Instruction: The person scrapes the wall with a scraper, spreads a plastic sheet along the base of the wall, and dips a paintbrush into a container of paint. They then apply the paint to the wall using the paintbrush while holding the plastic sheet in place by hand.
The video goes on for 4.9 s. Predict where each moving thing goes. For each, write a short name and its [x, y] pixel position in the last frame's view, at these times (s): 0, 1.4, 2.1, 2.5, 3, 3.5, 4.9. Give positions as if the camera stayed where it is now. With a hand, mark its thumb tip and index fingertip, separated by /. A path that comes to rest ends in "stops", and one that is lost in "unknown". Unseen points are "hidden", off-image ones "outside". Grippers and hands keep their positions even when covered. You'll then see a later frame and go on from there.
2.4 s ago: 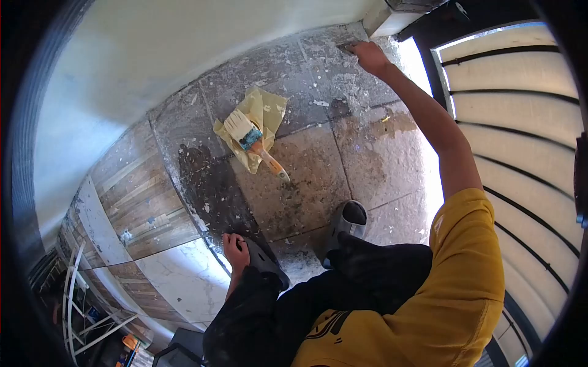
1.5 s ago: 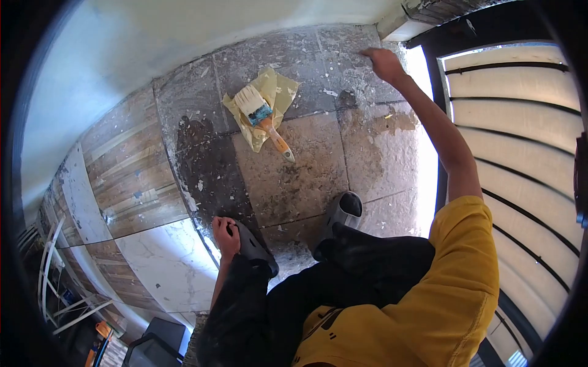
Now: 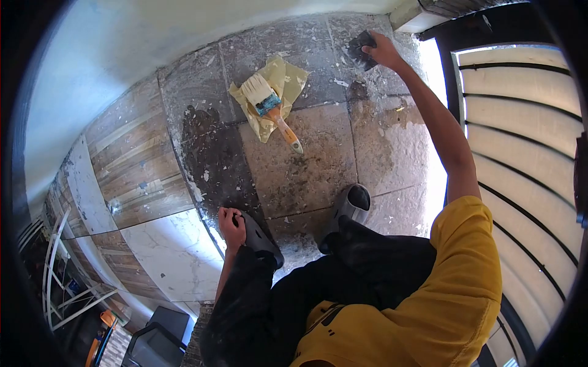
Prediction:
small dark flat scraper: [362, 50] [355, 52] [319, 26] [307, 21] [313, 24] [282, 23] [371, 17]
left hand: [237, 216]/[237, 215] [237, 216]/[237, 215] [236, 217]/[237, 215] [236, 216]/[237, 215] [237, 216]/[237, 215] [236, 216]/[237, 215] [379, 286]/[436, 330]
right hand: [362, 47]/[364, 35] [355, 52]/[355, 40] [331, 34]/[317, 25] [317, 30]/[305, 23] [324, 29]/[314, 25] [291, 32]/[288, 29] [385, 26]/[372, 18]

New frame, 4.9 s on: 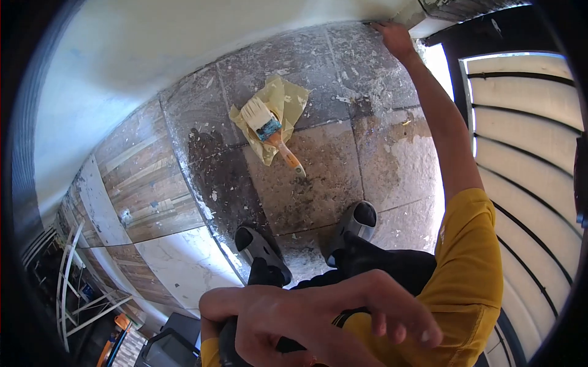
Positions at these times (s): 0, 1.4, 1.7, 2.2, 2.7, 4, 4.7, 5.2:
small dark flat scraper: [372, 25] [410, 45] [415, 49] [404, 49] [409, 56] [413, 61] [408, 62] [404, 62]
left hand: [336, 349]/outside [259, 283]/[295, 140] [253, 226]/[265, 233] [193, 221]/[208, 231] [190, 331]/[183, 315] [207, 359]/[199, 337] outside outside
right hand: [387, 34]/[374, 25] [423, 53]/[413, 44] [422, 56]/[415, 49] [414, 58]/[405, 45] [412, 63]/[407, 53] [415, 68]/[411, 60] [414, 56]/[405, 48] [417, 73]/[413, 57]

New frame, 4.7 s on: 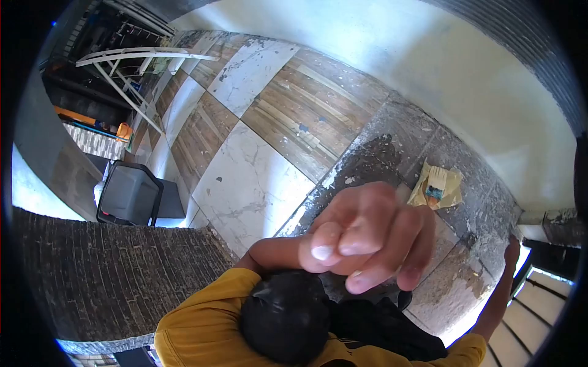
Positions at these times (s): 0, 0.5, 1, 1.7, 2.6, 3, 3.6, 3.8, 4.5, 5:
left hand: [305, 247]/[325, 260] [474, 244]/[482, 268] [505, 241]/[527, 255] [392, 161]/[426, 173] [332, 224]/[331, 222] [327, 225]/[328, 223] [197, 127]/[199, 117] [151, 73]/[149, 62] [140, 33]/[133, 26] [127, 35]/[125, 43]
right hand: [511, 244]/[512, 235] [506, 253]/[512, 242] [503, 249]/[514, 233] [514, 244]/[515, 234] [508, 237]/[511, 230] [474, 213]/[478, 202] [527, 259]/[525, 264] [530, 290]/[524, 296] [504, 280]/[503, 283] [486, 307]/[483, 311]

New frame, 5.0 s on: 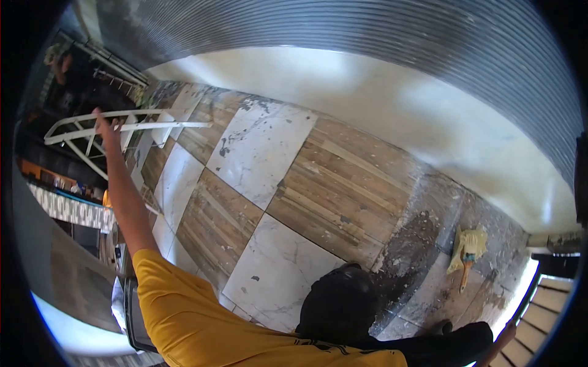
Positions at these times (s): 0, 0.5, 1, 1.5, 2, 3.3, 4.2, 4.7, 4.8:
paintbrush with orange handle and blue band: [469, 257] [469, 257] [469, 257] [469, 257] [469, 257] [469, 257] [444, 292] [450, 294] [450, 294]
small paint container in yellow plastic wrap: [469, 247] [469, 247] [469, 247] [469, 247] [469, 247] [469, 248] [452, 280] stops
large pale yellow plastic sheet: [53, 55] [98, 95] [326, 171] [538, 235] [538, 296] [515, 265] [503, 274] [506, 271] [511, 268]
left hand: [99, 112]/[99, 120] [109, 133]/[125, 109] [255, 208]/[262, 184] [533, 224]/[536, 206] [536, 250]/[536, 241] [458, 247]/[457, 241] [437, 276]/[432, 273] [497, 277]/[508, 271] [501, 274]/[508, 268]
right hand: [512, 320]/[510, 323] [503, 316]/[501, 321] [520, 280]/[518, 278] [549, 254]/[547, 239] [514, 325]/[513, 318] [505, 251]/[503, 247] [464, 285]/[455, 285] [512, 285]/[512, 286] [524, 279]/[521, 278]

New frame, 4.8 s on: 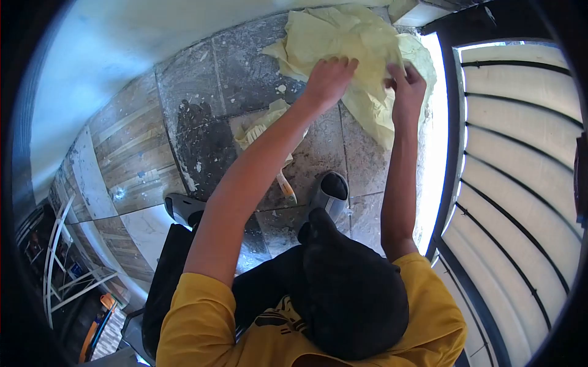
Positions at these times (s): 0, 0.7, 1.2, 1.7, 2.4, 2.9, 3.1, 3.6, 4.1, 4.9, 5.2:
paintbrush with orange handle and blue band: [280, 178] [280, 178] [280, 178] [280, 178] [280, 178] [280, 178] [280, 178] [280, 178] [280, 178] [280, 178] [272, 160]
large pale yellow plastic sheet: [356, 62] [303, 59] [293, 60] [293, 62] [301, 59] [326, 62] [326, 62] [331, 62] [326, 64] [212, 74] [212, 74]
left hand: [344, 81]/[352, 65] [180, 95]/[179, 95] [244, 45]/[239, 30] [218, 44]/[212, 35] [287, 43]/[289, 24] [327, 32]/[327, 12] [325, 30]/[326, 11] [325, 29]/[330, 11] [308, 30]/[309, 13] [240, 98]/[256, 76] [227, 136]/[241, 111]
right hand: [392, 64]/[388, 65] [340, 52]/[356, 33] [332, 28]/[340, 11] [351, 11]/[372, 8] [329, 24]/[338, 5] [354, 20]/[364, 8] [359, 18]/[369, 8] [357, 22]/[363, 9] [360, 24]/[372, 10] [276, 192]/[299, 165] [284, 192]/[301, 176]

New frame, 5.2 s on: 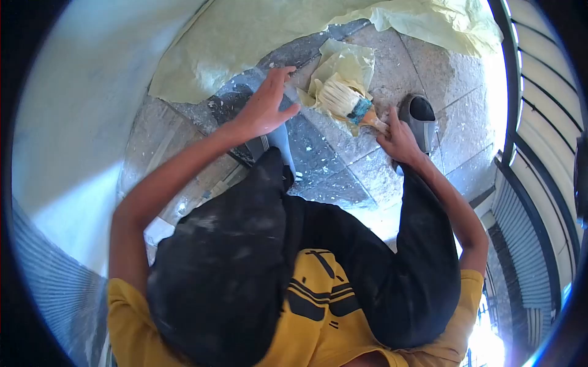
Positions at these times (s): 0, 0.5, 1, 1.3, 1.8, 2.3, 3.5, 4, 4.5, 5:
paintbrush with orange handle and blue band: [359, 110] [384, 117] [335, 90] [324, 88] [332, 95] [359, 111] [363, 110] [391, 128] [407, 146] [375, 123]
left hand: [295, 107]/[296, 72] [317, 94]/[299, 70] [317, 113]/[305, 80] [315, 112]/[310, 82] [318, 114]/[310, 84] [314, 113]/[305, 87] [321, 117]/[318, 93] [290, 113]/[290, 92] [278, 88]/[281, 72] [284, 96]/[290, 80]
right hand: [378, 136]/[388, 113] [410, 147]/[419, 133] [369, 108]/[359, 91] [344, 99]/[339, 94] [367, 107]/[361, 96] [392, 131]/[392, 116] [391, 134]/[388, 121] [413, 140]/[409, 137] [426, 154]/[414, 146] [399, 143]/[395, 131]

